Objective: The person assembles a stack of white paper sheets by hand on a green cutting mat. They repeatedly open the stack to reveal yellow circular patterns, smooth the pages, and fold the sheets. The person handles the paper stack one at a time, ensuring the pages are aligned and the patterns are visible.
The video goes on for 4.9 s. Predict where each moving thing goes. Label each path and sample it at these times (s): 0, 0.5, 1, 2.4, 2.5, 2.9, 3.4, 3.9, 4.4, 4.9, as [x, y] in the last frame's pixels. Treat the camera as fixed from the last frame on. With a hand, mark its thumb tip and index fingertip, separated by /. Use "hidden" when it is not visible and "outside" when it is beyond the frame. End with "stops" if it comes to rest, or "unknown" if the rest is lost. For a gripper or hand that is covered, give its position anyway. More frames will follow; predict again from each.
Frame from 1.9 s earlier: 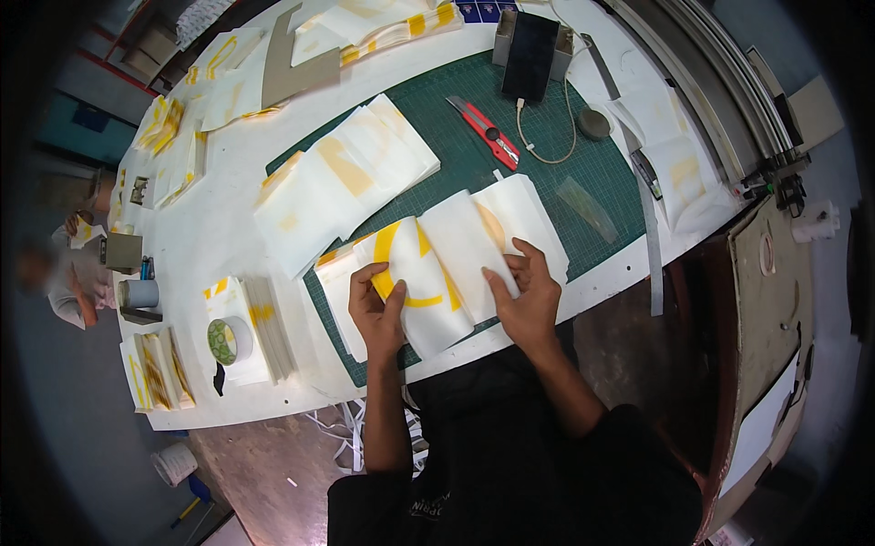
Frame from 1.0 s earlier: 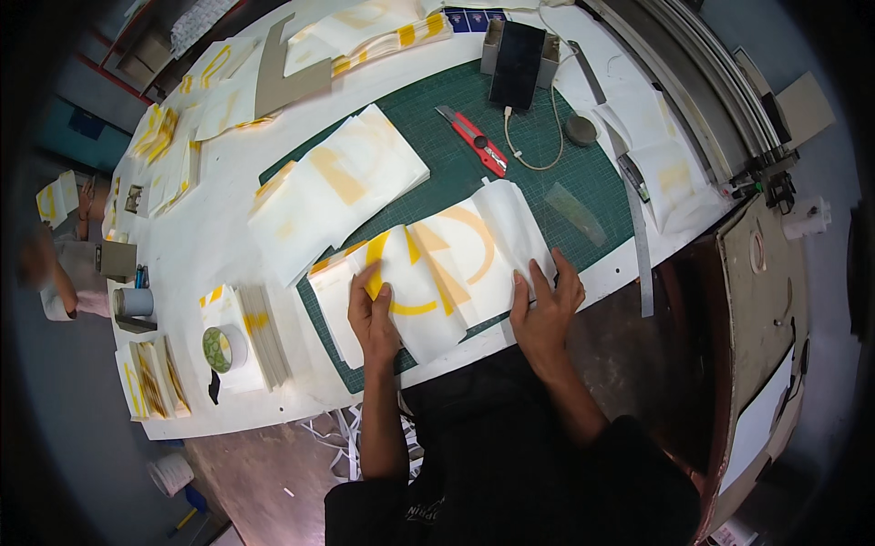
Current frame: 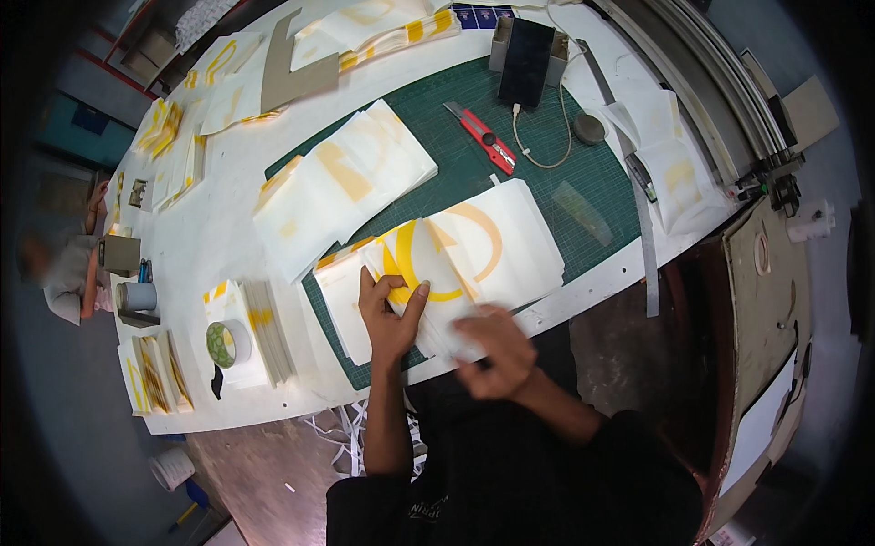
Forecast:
left hand: [421, 289]/[406, 284] [398, 290]/[400, 265] [409, 286]/[404, 277] [419, 283]/[410, 286] [415, 283]/[404, 276] [400, 278]/[372, 247] [399, 282]/[396, 260] [399, 281]/[394, 260] [412, 290]/[406, 275] [406, 282]/[355, 245]
right hand: [460, 344]/[468, 320] [531, 275]/[547, 261] [530, 273]/[548, 260] [447, 334]/[454, 314] [491, 303]/[506, 284] [529, 277]/[545, 263] [540, 270]/[559, 260] [488, 307]/[514, 276] [453, 333]/[447, 316] [529, 275]/[551, 258]

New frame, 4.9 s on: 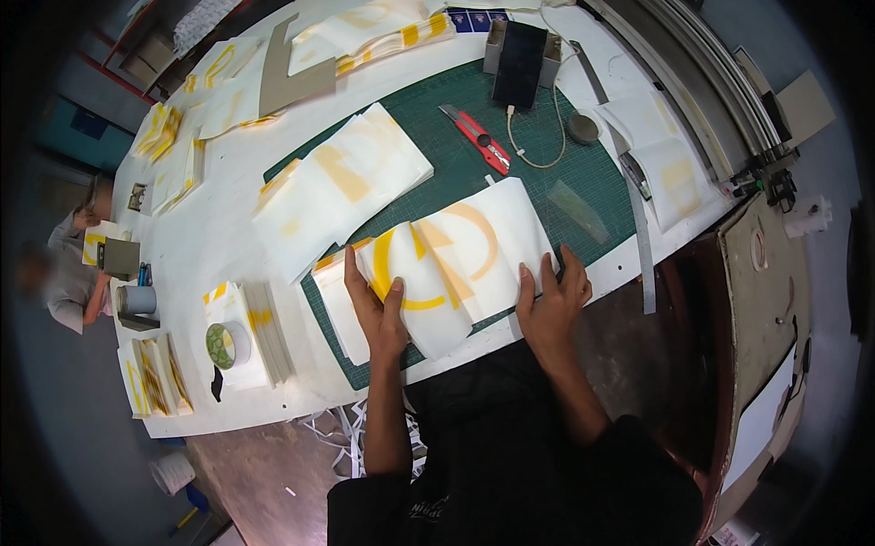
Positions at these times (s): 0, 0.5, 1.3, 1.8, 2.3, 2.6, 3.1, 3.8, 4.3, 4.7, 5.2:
left hand: [403, 282]/[353, 246] [401, 283]/[367, 247] [410, 291]/[398, 304] [398, 293]/[394, 299] [360, 297]/[371, 278] [368, 304]/[391, 281] [395, 296]/[392, 285] [394, 294]/[381, 262] [406, 289]/[399, 282] [397, 287]/[376, 262] [395, 288]/[374, 263]
right hand: [526, 274]/[547, 258] [510, 295]/[524, 278] [473, 285]/[497, 250] [486, 273]/[509, 235] [486, 269]/[496, 244] [451, 296]/[496, 236] [453, 304]/[468, 258] [489, 279]/[514, 258] [470, 308]/[483, 288] [523, 261]/[554, 247] [528, 263]/[547, 249]

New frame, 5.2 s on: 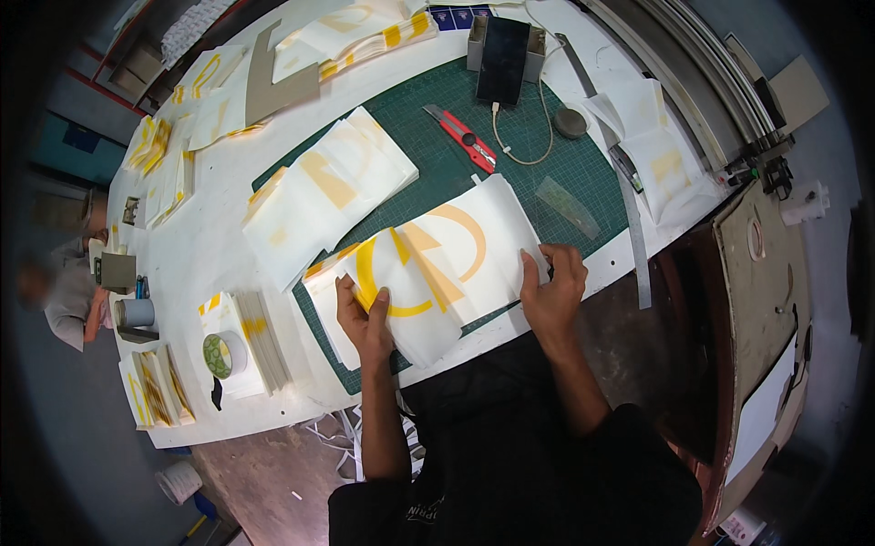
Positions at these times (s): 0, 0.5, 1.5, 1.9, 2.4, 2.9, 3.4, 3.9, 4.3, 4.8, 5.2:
left hand: [385, 292]/[363, 267] [382, 291]/[360, 265] [385, 294]/[378, 295] [384, 294]/[378, 294] [381, 299]/[366, 284] [395, 301]/[325, 254] stops
right hand: [517, 261]/[536, 246] [460, 286]/[469, 283] [506, 262]/[517, 252] [470, 268]/[489, 241] [436, 305]/[441, 266] [411, 359]/[399, 326] [519, 255]/[542, 239] [528, 251]/[549, 232] [535, 253]/[546, 245] [531, 264]/[523, 243] [503, 283]/[501, 269]

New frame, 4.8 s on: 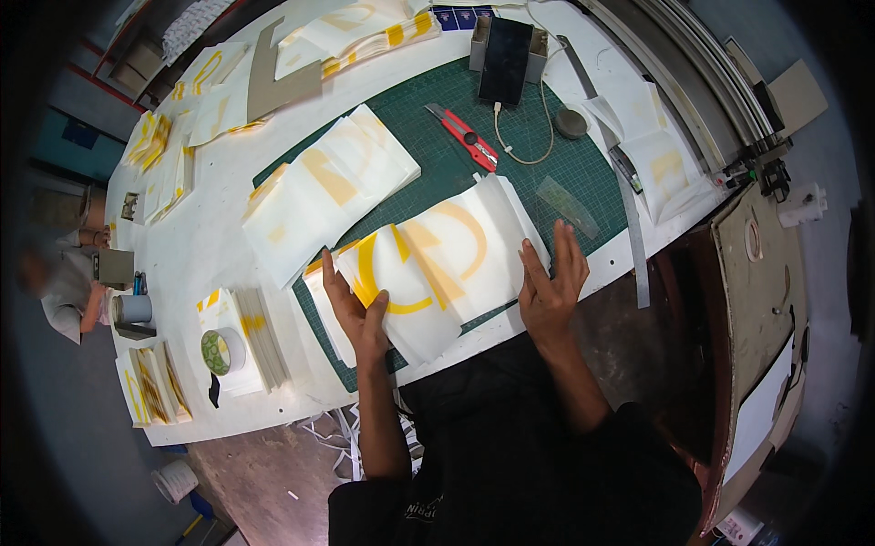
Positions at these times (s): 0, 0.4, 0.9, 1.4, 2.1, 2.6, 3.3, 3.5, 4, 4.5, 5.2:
left hand: [386, 300]/[326, 250] [387, 300]/[326, 251] [385, 299]/[328, 252] [396, 298]/[361, 259] [382, 301]/[339, 251] [385, 300]/[344, 251] [385, 299]/[373, 267] [388, 299]/[381, 274] [398, 292]/[388, 279] [391, 289]/[338, 253] [393, 292]/[340, 251]
right hand: [532, 263]/[524, 242] [504, 281]/[502, 267] [493, 272]/[509, 263] [418, 352]/[426, 328] [527, 255]/[540, 246] [513, 265]/[517, 245] [477, 283]/[485, 257] [445, 307]/[454, 281] [502, 274]/[508, 255] [514, 261]/[531, 244] [535, 249]/[541, 250]

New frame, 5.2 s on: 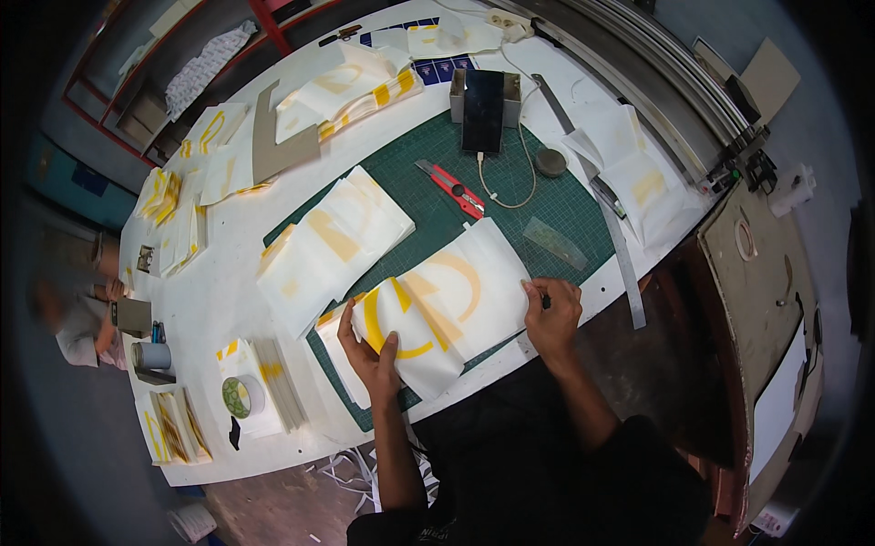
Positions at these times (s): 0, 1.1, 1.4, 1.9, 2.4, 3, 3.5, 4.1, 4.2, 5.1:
left hand: [398, 338]/[348, 303] [392, 332]/[365, 308] [388, 334]/[381, 311] [394, 332]/[390, 318] [396, 333]/[390, 318] [395, 334]/[389, 317] [396, 332]/[391, 318] stops
right hand: [528, 287]/[532, 287] [510, 294]/[524, 280] [519, 290]/[533, 278] [471, 325]/[500, 295] [518, 290]/[529, 279] [524, 291]/[530, 286] [479, 328]/[494, 316] [421, 389]/[424, 369] [438, 380]/[441, 358] [470, 319]/[481, 296]

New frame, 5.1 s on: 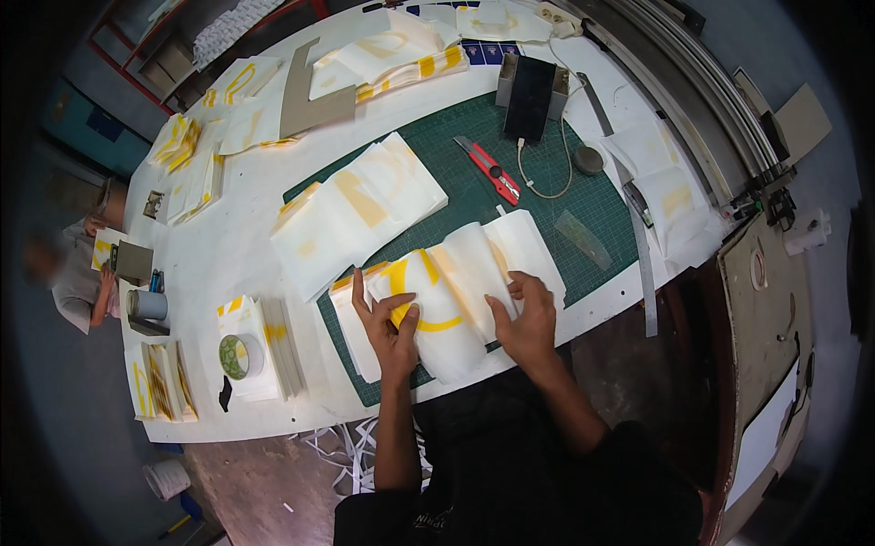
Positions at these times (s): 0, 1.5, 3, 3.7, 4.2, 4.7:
right hand: [491, 303]/[506, 281] [550, 282]/[556, 265] [454, 355]/[459, 324] [538, 284]/[561, 272] [522, 300]/[531, 296] [467, 327]/[474, 302]

